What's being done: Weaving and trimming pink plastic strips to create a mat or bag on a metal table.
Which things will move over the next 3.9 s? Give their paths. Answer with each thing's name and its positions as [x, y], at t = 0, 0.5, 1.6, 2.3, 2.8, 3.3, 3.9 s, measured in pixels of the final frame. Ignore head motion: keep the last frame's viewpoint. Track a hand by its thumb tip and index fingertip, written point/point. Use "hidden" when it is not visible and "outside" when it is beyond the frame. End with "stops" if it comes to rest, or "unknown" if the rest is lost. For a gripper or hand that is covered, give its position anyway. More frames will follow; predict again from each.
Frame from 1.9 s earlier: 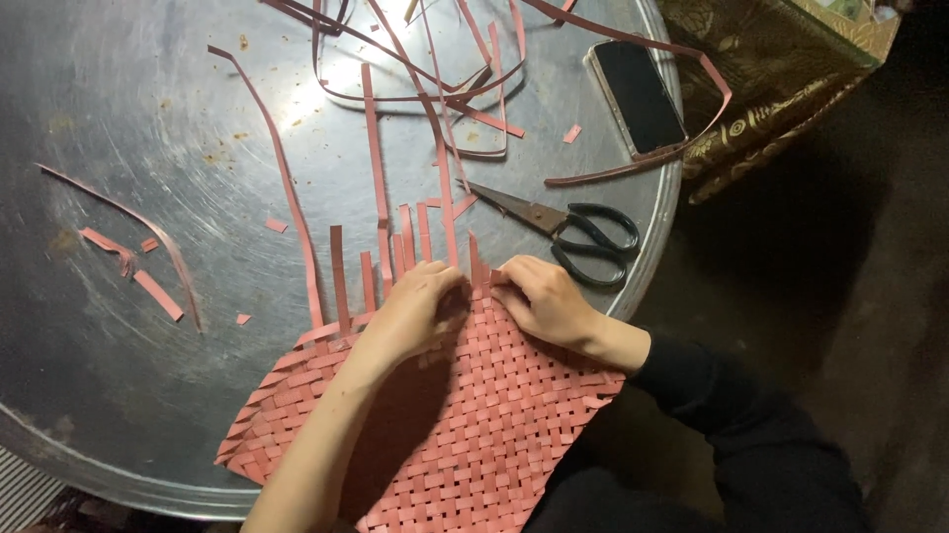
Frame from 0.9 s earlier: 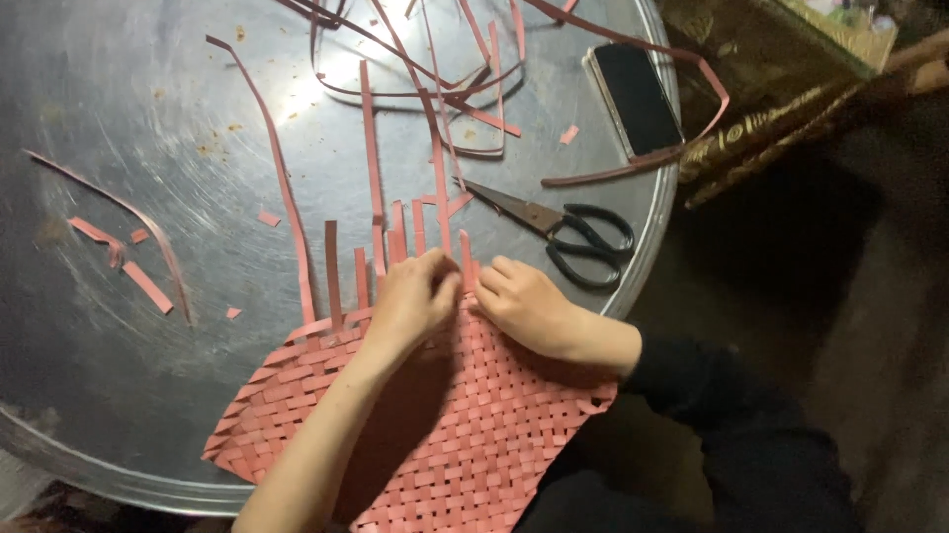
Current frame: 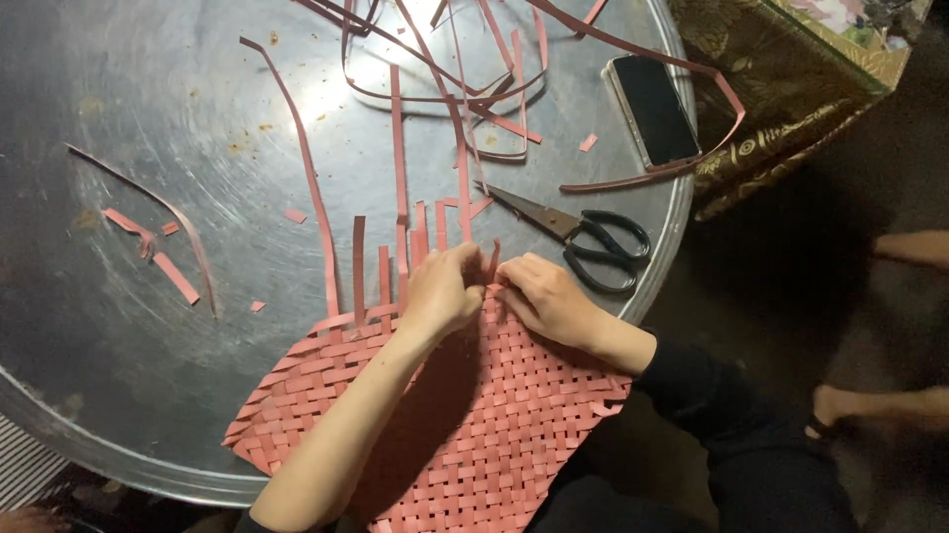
pink woven mat: [445, 403] [441, 404] [445, 408] [459, 417] [421, 422] stops
left hand: [478, 297]/[482, 279] [488, 313]/[483, 311] [458, 300]/[470, 292] [467, 309]/[475, 299] [299, 294]/[303, 288] [316, 324]/[327, 308] [317, 311]/[333, 302]
right hand: [500, 291]/[496, 286] [502, 287]/[491, 283] [493, 291]/[495, 287] [451, 226]/[449, 254] [381, 329]/[385, 310] [377, 345]/[381, 307] [376, 342]/[380, 304]

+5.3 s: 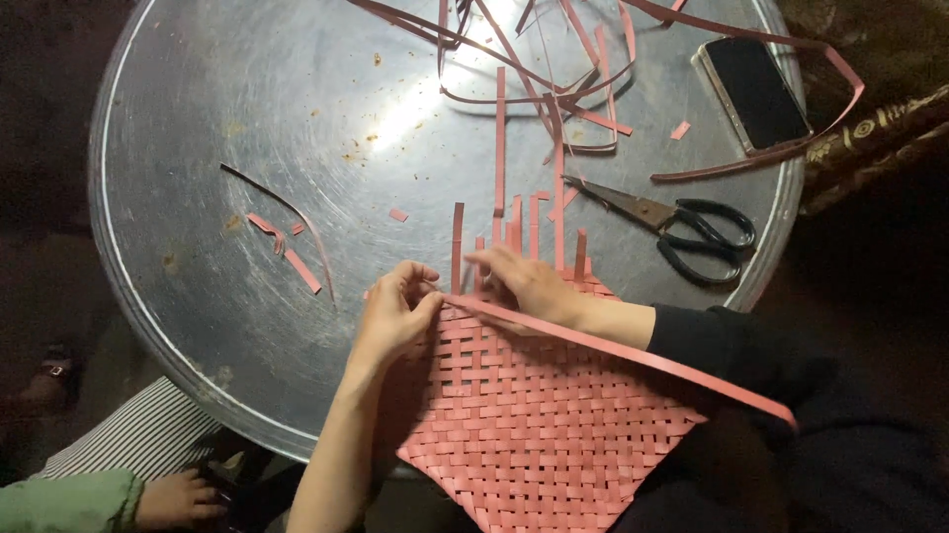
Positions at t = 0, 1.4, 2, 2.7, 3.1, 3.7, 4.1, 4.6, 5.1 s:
long pink plastic strip: [682, 372] [587, 177] [688, 279] [473, 136] [432, 131] [639, 258] [655, 256] [654, 274] [661, 269]
left hand: [442, 302]/[440, 282] [465, 321]/[460, 313] [477, 306]/[479, 294] [492, 277]/[488, 282] [485, 279]/[481, 285] [494, 296]/[502, 289] [505, 301]/[507, 285] [501, 301]/[498, 290] [533, 304]/[523, 281]
right hand: [476, 317]/[463, 262] [476, 307]/[504, 301] [515, 308]/[506, 302] [554, 289]/[538, 296] [509, 242]/[511, 234] [515, 345]/[497, 338] [545, 278]/[536, 261] [525, 297]/[519, 281] [538, 289]/[539, 292]

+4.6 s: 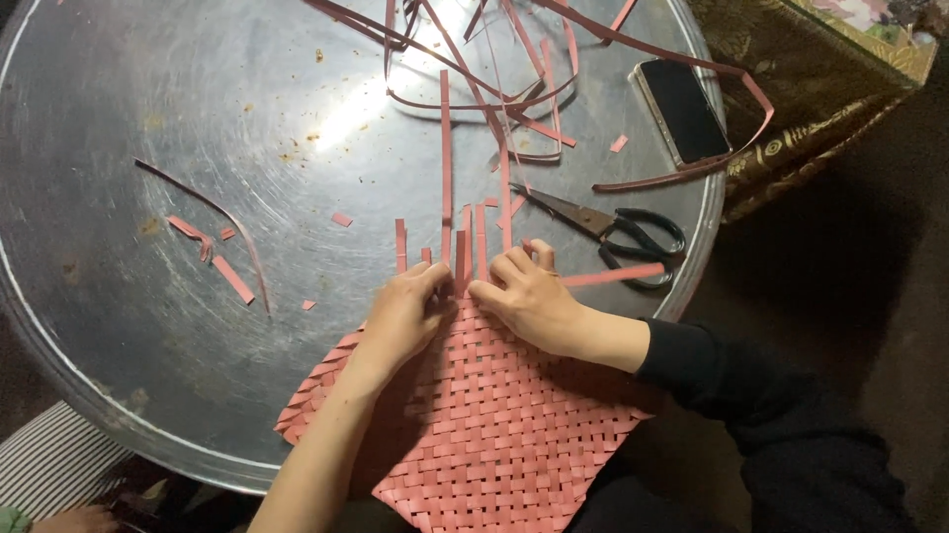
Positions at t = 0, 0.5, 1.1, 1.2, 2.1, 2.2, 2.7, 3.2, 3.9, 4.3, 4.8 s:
long pink plastic strip: [601, 277] [607, 272] [407, 189] [424, 194] [377, 187] [399, 176] [597, 251] [615, 266] [507, 237] [447, 222] [561, 201]
left hand: [453, 305]/[450, 294] [485, 308]/[475, 285] [471, 282]/[469, 286] [468, 283]/[471, 282] [465, 282]/[471, 281] [465, 280]/[469, 282] [469, 295]/[473, 291] [477, 297]/[472, 270] [494, 287]/[489, 283] [489, 280]/[499, 273] [506, 278]/[496, 269]
right hand: [478, 301]/[471, 285] [491, 293]/[491, 296] [520, 277]/[495, 282] [516, 280]/[492, 283] [492, 277]/[479, 241] [484, 283]/[466, 267] [496, 297]/[475, 294] [522, 285]/[519, 280] [522, 275]/[516, 279] [521, 294]/[503, 281] [509, 304]/[512, 298]

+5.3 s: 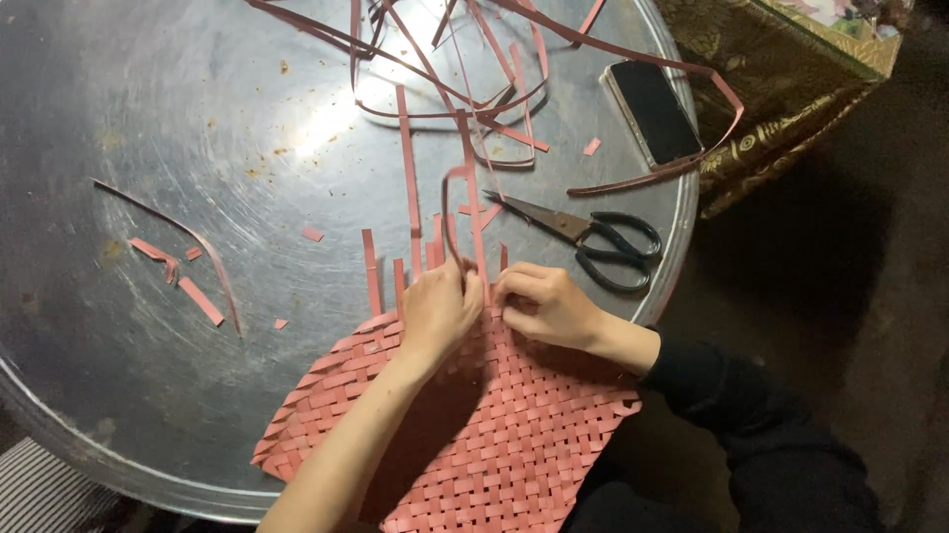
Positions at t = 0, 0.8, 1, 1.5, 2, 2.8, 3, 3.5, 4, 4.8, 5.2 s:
black-handled scissors: [584, 231] [584, 231] [584, 231] [584, 231] [584, 231] [584, 231] [584, 231] [584, 231] [588, 233] [614, 243] [855, 353]
long pink plastic strip: [446, 215] [511, 227] [500, 223] [491, 215] [480, 206] [569, 258] [575, 277] [584, 290] [582, 269] [578, 271] [575, 279]
left hand: [475, 276]/[476, 278] [484, 285]/[470, 284] [482, 287]/[468, 286] [469, 314]/[478, 300] [477, 302]/[477, 292] [466, 319]/[473, 304] [460, 318]/[473, 307] [475, 309]/[493, 299] [494, 305]/[495, 298] stops
right hand: [506, 303]/[501, 308] [503, 303]/[487, 298] [504, 304]/[487, 299] [492, 302]/[490, 291] [490, 306]/[478, 303] [483, 296]/[483, 291] [486, 295]/[493, 285] [529, 308]/[503, 266] [602, 290]/[592, 250] [648, 279]/[641, 241] [831, 346]/[823, 360]

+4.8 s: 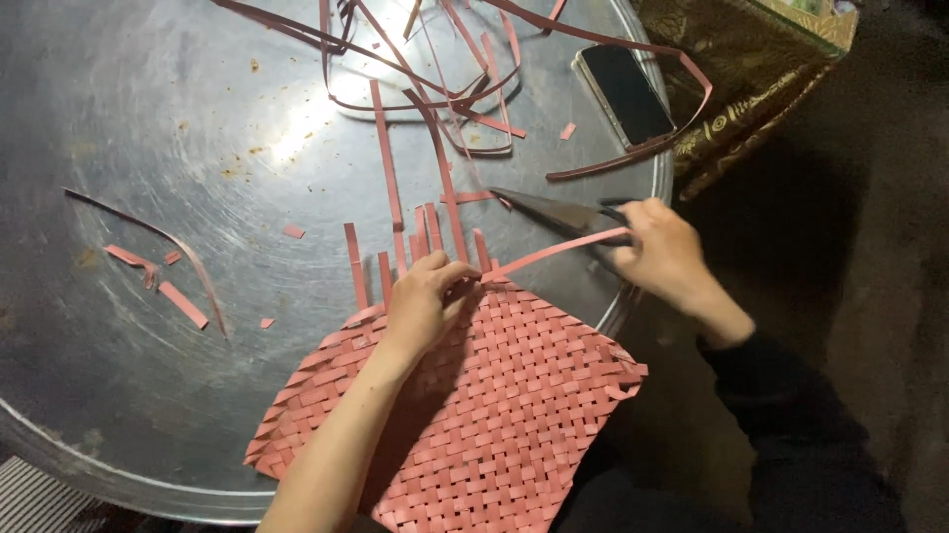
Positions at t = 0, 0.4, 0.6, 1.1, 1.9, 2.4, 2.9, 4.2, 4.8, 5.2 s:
pink woven mat: [448, 400] [443, 402] [442, 401] [439, 403] [434, 405] [433, 404] [435, 404] [441, 397] [438, 396] [429, 396]
black-handled scissors: [593, 221] [827, 308] [730, 424] [564, 378] [538, 363] [523, 357] [528, 356] [541, 185] [530, 175] [530, 175]
long pink plastic strip: [559, 249] [556, 256] [555, 254] [559, 253] [548, 259] [552, 257] [548, 265] [533, 273] [531, 220] [545, 228]
left hand: [472, 287]/[480, 280] [474, 284]/[475, 280] [470, 280]/[472, 279] [470, 281]/[468, 280] [471, 285]/[461, 284] [470, 283]/[459, 284] [474, 294]/[460, 286] [457, 282]/[455, 277] [448, 275]/[448, 272] [446, 276]/[449, 270]
right hand: [628, 254]/[619, 217] [805, 304]/[798, 319] [791, 423]/[677, 420] [568, 372]/[575, 427] [542, 350]/[552, 411] [521, 351]/[544, 416] [523, 356]/[567, 416] [553, 220]/[566, 191] [535, 235]/[535, 216] [466, 262]/[444, 241]

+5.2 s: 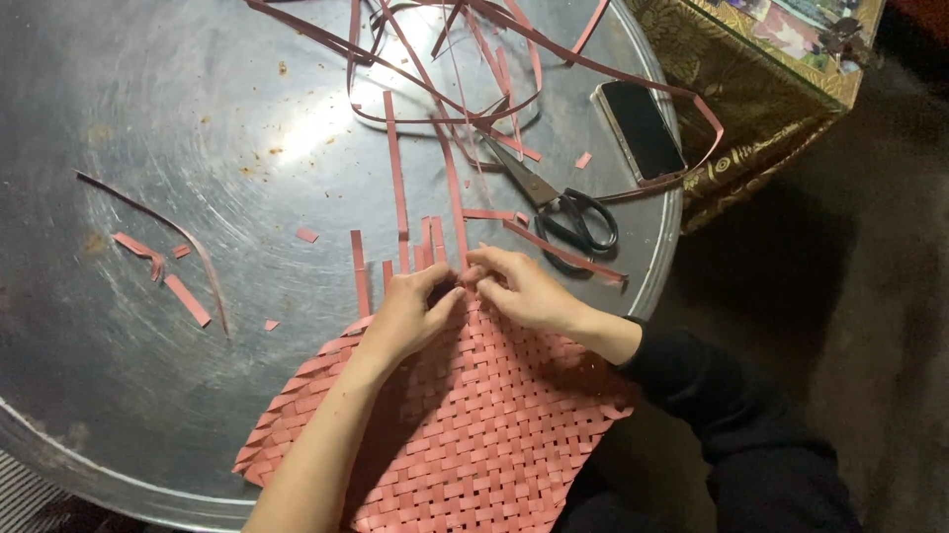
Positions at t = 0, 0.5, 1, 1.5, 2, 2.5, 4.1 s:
pink woven mat: [437, 412] [437, 412] [436, 413] [433, 412] [432, 414] [432, 416] [415, 402]
left hand: [465, 293]/[467, 288] [463, 292]/[465, 287] [469, 299]/[471, 303] [470, 297]/[466, 296] [461, 305]/[466, 306] [470, 296]/[473, 294] [418, 295]/[414, 281]
right hand: [484, 281]/[463, 258] [477, 304]/[478, 290] [482, 310]/[483, 317] [483, 313]/[485, 321] [491, 303]/[482, 297] [488, 297]/[483, 295] unknown

